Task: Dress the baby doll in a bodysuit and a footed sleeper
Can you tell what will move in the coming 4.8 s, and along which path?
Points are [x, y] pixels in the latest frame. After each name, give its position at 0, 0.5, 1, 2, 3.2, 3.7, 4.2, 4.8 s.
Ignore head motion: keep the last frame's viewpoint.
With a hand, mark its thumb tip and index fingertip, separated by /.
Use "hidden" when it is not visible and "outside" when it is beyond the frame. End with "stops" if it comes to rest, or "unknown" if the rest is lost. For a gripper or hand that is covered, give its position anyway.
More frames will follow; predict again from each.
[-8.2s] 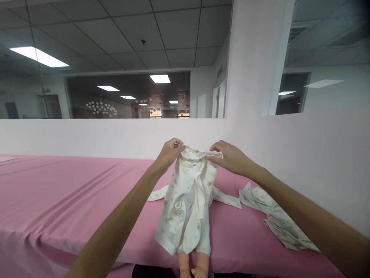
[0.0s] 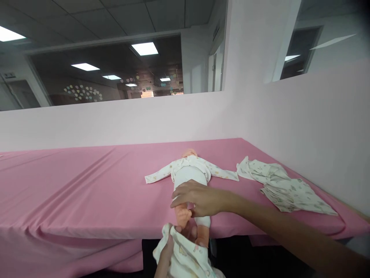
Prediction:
white printed baby pants: [186, 256] [188, 253] [176, 243] [188, 226] [191, 224] [187, 218] [187, 226] [205, 211]
left hand: [177, 237]/[181, 227] [177, 228]/[184, 218] [178, 228]/[180, 215] [177, 239]/[179, 228] [186, 201]/[184, 184] [182, 191]/[182, 193] [179, 187]/[177, 189] [184, 189]/[183, 197]
right hand: [189, 212]/[174, 214] [188, 223]/[183, 234] [188, 252]/[176, 239] [193, 209]/[194, 208] [192, 199]/[194, 201] [210, 272]/[209, 246] [202, 268]/[203, 273] [237, 199]/[235, 203]

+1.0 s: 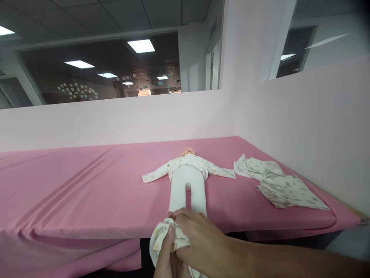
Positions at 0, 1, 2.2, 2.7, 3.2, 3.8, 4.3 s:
white printed baby pants: [172, 242] [185, 225] [188, 222] [184, 216] [184, 224] [202, 210] [191, 211]
left hand: [175, 226]/[177, 213] [174, 238]/[176, 227] [183, 199]/[181, 183] [179, 189]/[179, 192] [176, 186]/[174, 188] [181, 188]/[180, 195] [183, 187]/[179, 186]
right hand: [184, 250]/[173, 238] [190, 208]/[191, 207] [189, 198]/[191, 200] [207, 269]/[206, 244] [199, 266]/[200, 271] [234, 197]/[232, 201] [189, 186]/[188, 191]

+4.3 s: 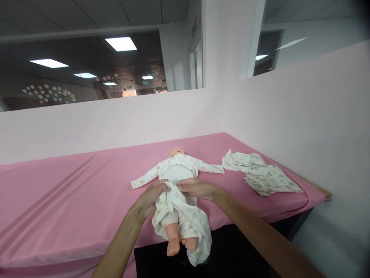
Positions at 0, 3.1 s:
white printed baby pants: [182, 215] [196, 190]
right hand: [178, 189]/[179, 193] [158, 235]/[157, 236]

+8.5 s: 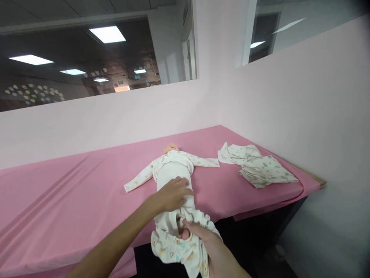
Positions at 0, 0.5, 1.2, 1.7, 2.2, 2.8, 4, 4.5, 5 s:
white printed baby pants: [182, 242] [186, 245] [199, 234] [196, 228] [197, 221] [204, 218] [199, 225] [197, 223] [201, 225]
left hand: [181, 198]/[194, 198] [188, 208]/[196, 201] [189, 201]/[195, 195] [190, 201]/[203, 195] [214, 265]/[209, 215] [199, 211]/[204, 218] [200, 206]/[202, 208] [201, 209]/[204, 216] [199, 210]/[205, 214]
right hand: [186, 218]/[187, 235] [185, 233]/[180, 252] [210, 213]/[199, 215] [207, 202]/[191, 198] [216, 201]/[191, 207] [205, 197]/[196, 200] [205, 198]/[206, 204] [197, 197]/[196, 198] [204, 219]/[205, 218]

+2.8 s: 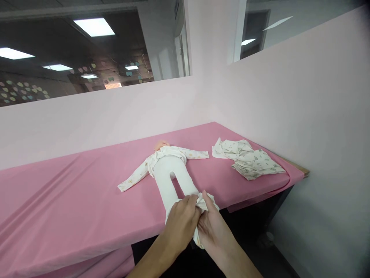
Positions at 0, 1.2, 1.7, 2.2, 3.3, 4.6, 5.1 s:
white printed baby pants: [199, 212] [194, 219] [192, 217] [197, 219] [192, 215] [190, 211] [189, 212]
left hand: [194, 206]/[200, 212] [195, 201]/[198, 203] [196, 204]/[199, 210] [194, 205]/[200, 208] [202, 201]/[204, 201] [170, 212]/[174, 202] [175, 228]/[174, 221]
right hand: [200, 192]/[191, 196] [200, 193]/[201, 199] [193, 193]/[191, 193] [199, 213]/[201, 212] [208, 200]/[203, 204] [210, 184]/[203, 177] [194, 190]/[193, 194]

